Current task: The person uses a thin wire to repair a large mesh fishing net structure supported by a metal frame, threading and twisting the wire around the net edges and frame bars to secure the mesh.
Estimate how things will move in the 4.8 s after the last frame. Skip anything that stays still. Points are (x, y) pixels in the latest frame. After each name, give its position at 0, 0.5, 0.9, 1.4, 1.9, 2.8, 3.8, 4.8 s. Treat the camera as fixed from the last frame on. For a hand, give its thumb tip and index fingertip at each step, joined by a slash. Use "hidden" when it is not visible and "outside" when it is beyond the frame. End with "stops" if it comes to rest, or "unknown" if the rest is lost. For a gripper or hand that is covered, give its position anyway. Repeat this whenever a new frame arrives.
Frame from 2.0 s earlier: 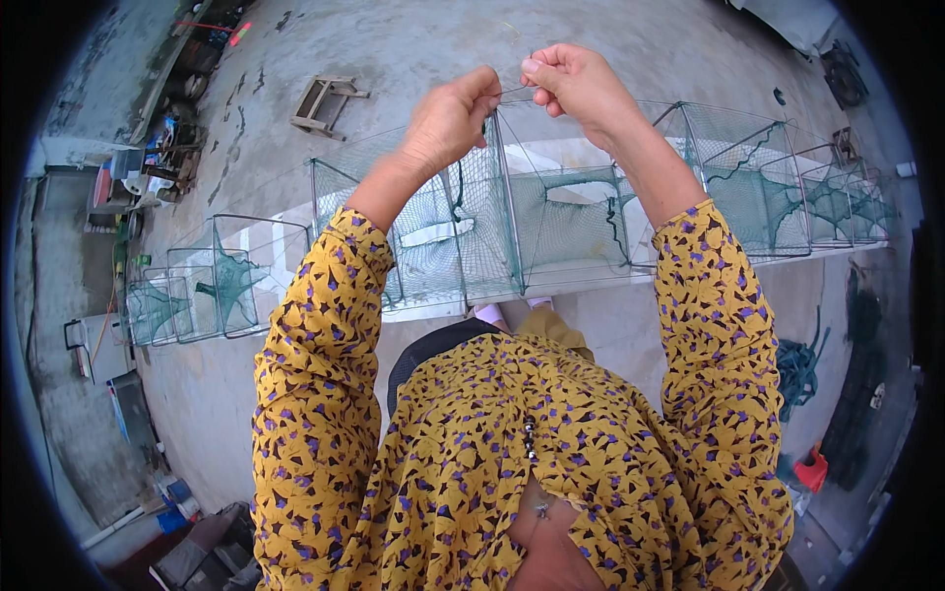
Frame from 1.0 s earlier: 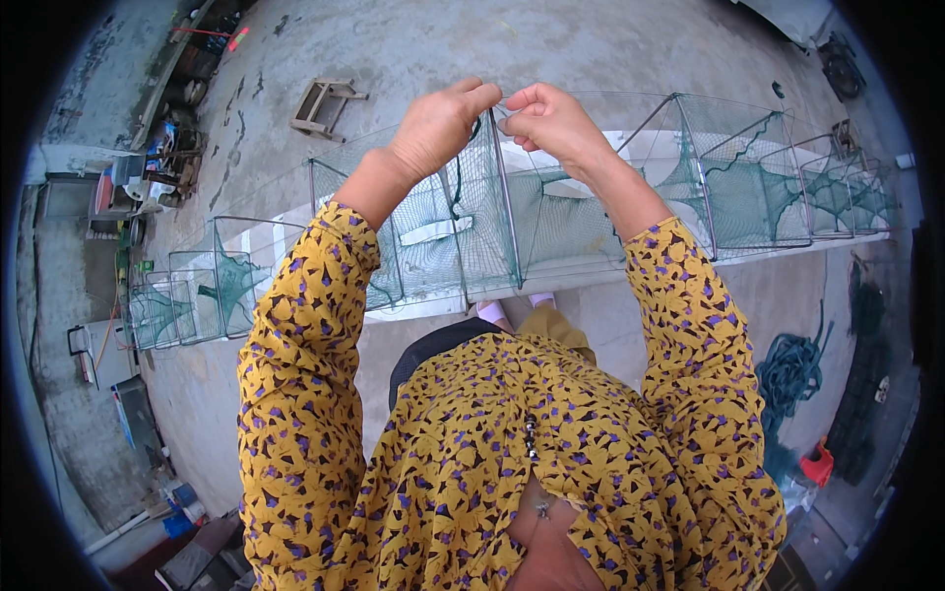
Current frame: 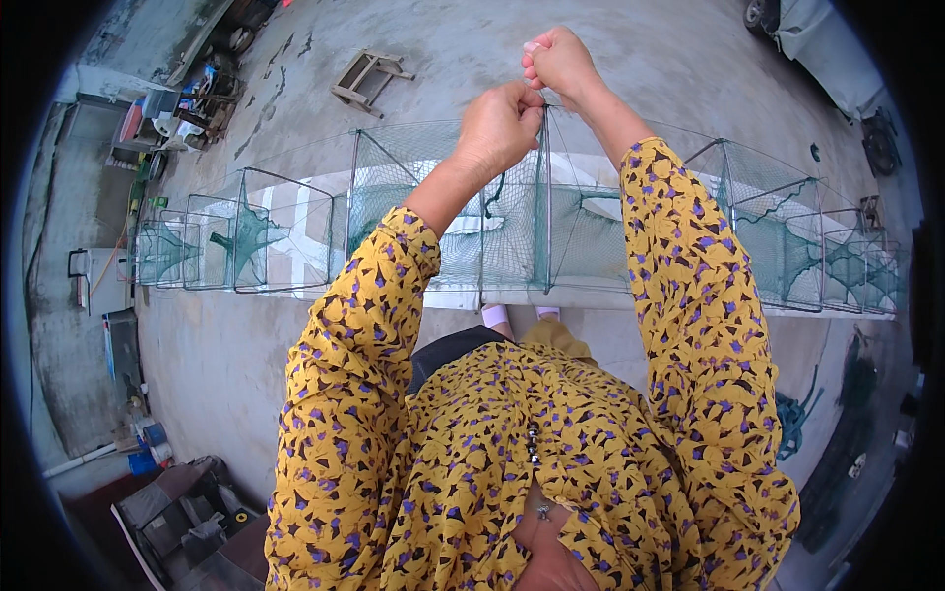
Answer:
thin dark green wire: (537, 89) (531, 88) (532, 117) (512, 205) (499, 238) (473, 243) (446, 225) (420, 223)
left hand: (537, 111)/(533, 107) (511, 113)/(511, 109) (466, 128)/(460, 100) (445, 258)/(452, 233) (473, 262)/(478, 256) (464, 193)/(462, 188) (472, 179)/(472, 166) (425, 164)/(427, 169)
right hand: (527, 45)/(531, 48) (541, 41)/(542, 42) (607, 65)/(603, 58) (602, 153)/(591, 147) (529, 219)/(522, 216) (551, 264)/(546, 250) (508, 200)/(487, 185) (547, 177)/(541, 170)

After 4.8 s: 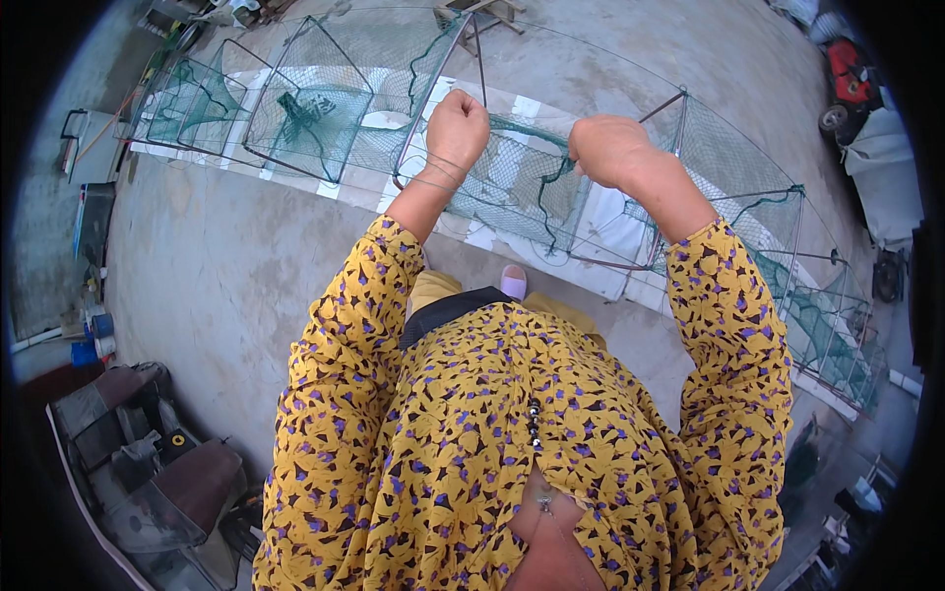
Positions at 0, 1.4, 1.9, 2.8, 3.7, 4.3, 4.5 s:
thin dark green wire: (447, 163) (448, 163) (450, 162) (448, 166) (513, 201) (537, 209) (542, 213)
left hand: (474, 108)/(473, 113) (475, 113)/(477, 110) (482, 113)/(480, 116) (481, 115)/(479, 117) (566, 154)/(563, 152) (554, 154)/(552, 150) (554, 150)/(553, 149)
right hand: (593, 162)/(588, 155) (593, 165)/(589, 156) (595, 164)/(590, 156) (593, 160)/(591, 155) (584, 145)/(591, 148) (683, 226)/(686, 215) (672, 238)/(675, 231)

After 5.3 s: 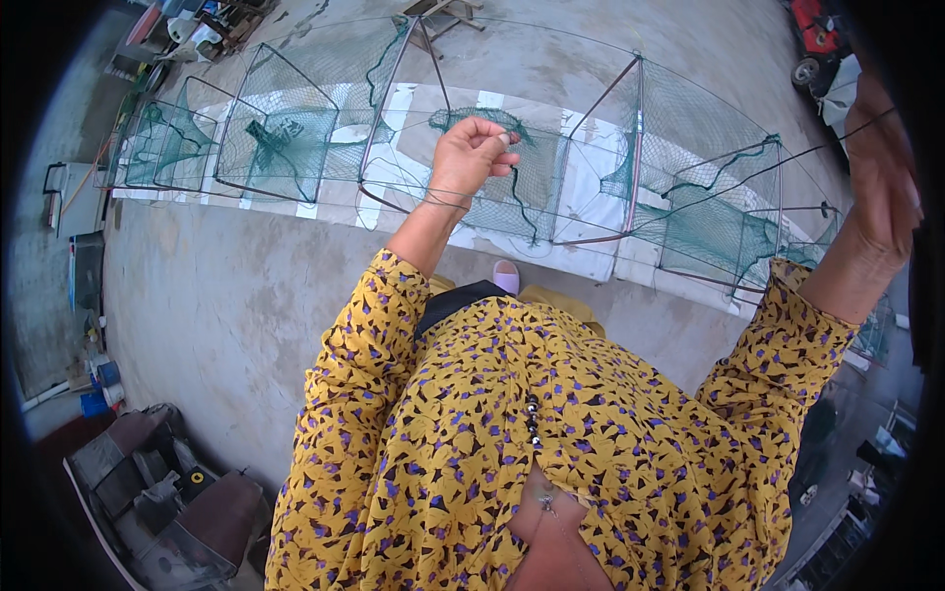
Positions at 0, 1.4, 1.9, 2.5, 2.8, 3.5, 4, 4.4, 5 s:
thin dark green wire: (569, 219) (472, 187) (470, 187) (483, 197) (519, 202) (521, 205) (522, 202) (528, 200) (537, 195)
left hand: (506, 137)/(504, 133) (507, 140)/(504, 136) (511, 139)/(509, 131) (516, 127)/(511, 120) (552, 156)/(550, 143) (541, 164)/(551, 160) (539, 162)/(547, 157) (551, 160)/(553, 157) (569, 156)/(557, 154)

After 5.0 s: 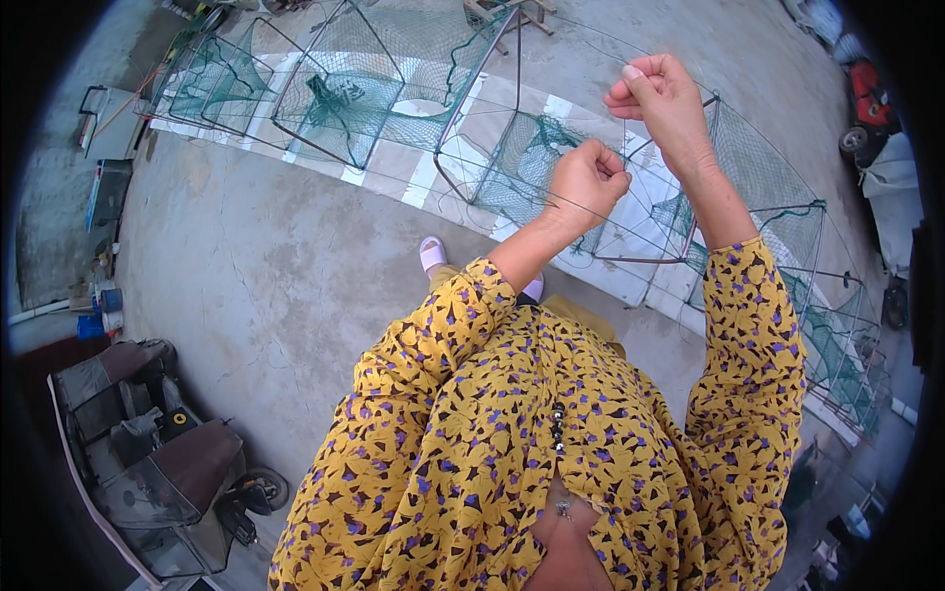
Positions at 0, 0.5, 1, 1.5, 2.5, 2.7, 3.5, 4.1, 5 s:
thin dark green wire: (588, 207) (584, 211) (576, 211) (574, 213) (574, 216) (572, 213) (570, 222) (574, 214) (574, 215)
left hand: (623, 176)/(613, 172) (606, 169)/(595, 165) (601, 168)/(588, 164) (600, 172)/(589, 166) (589, 187)/(580, 184) (592, 185)/(580, 182) (599, 181)/(601, 187) (599, 175)/(601, 185) (605, 156)/(605, 163)
right hand: (627, 67)/(627, 68) (644, 154)/(648, 149) (638, 153)/(639, 149) (637, 149)/(638, 149) (610, 189)/(603, 169) (609, 198)/(606, 179) (620, 164)/(608, 158) (617, 177)/(621, 170) (624, 159)/(626, 153)

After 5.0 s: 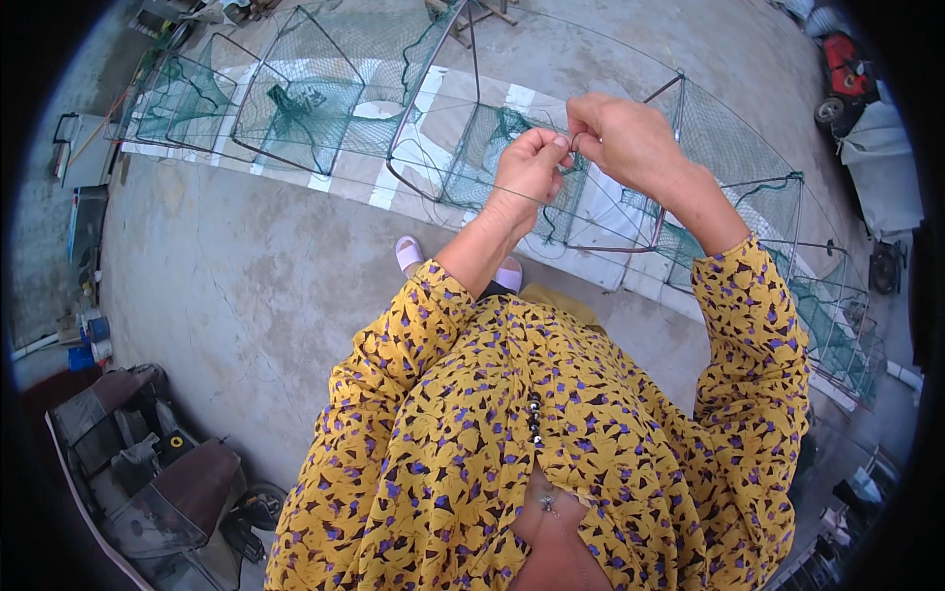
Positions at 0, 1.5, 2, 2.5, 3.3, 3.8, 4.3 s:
thin dark green wire: (537, 201) (535, 197) (535, 197) (536, 197) (571, 204) (591, 165) (623, 132)
left hand: (566, 138)/(567, 145) (580, 150)/(579, 150) (582, 158)/(576, 160) (582, 162)/(576, 160) (599, 159)/(599, 145) (608, 143)/(604, 138) (646, 92)/(647, 98)
right hand: (584, 139)/(587, 133) (580, 134)/(592, 139) (581, 143)/(587, 142) (591, 154)/(605, 152) (642, 98)/(634, 102) (657, 61)/(647, 65) (703, 53)/(703, 52)

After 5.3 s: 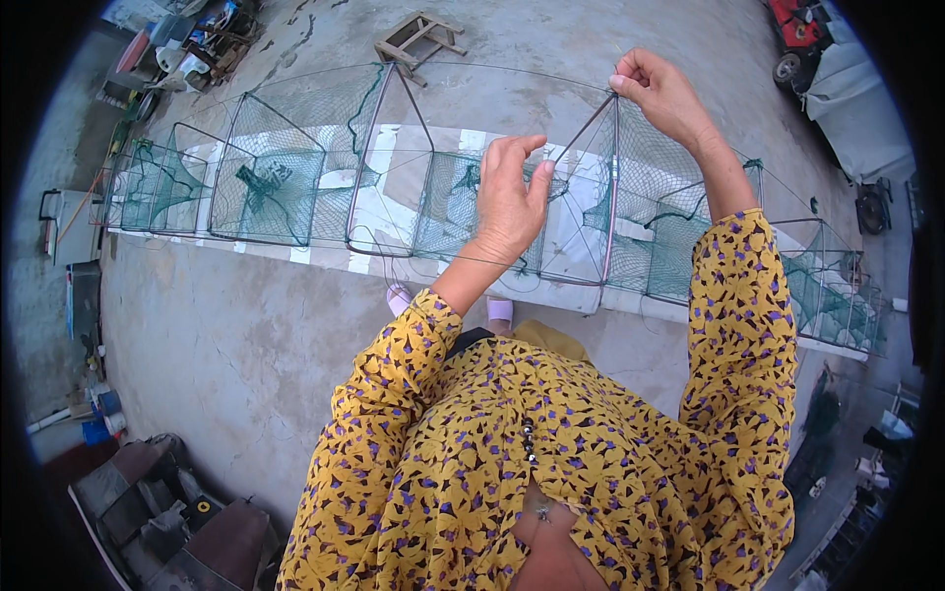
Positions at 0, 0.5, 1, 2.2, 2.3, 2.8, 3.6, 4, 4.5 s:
thin dark green wire: (546, 222) (558, 218) (601, 162) (685, 187) (681, 186) (637, 198) stops
left hand: (544, 160)/(537, 140) (506, 323)/(512, 306) (633, 121)/(633, 93) (683, 177)/(690, 174) (680, 178)/(687, 174) (675, 174)/(680, 176) (668, 167)/(669, 167) stops
right hand: (612, 81)/(621, 81) (613, 89)/(625, 86) (630, 95)/(643, 102) (687, 178)/(681, 183) (691, 177)/(682, 178) (678, 176)/(674, 172) (675, 180)/(667, 171) (670, 178)/(665, 169) (670, 174)/(665, 164)

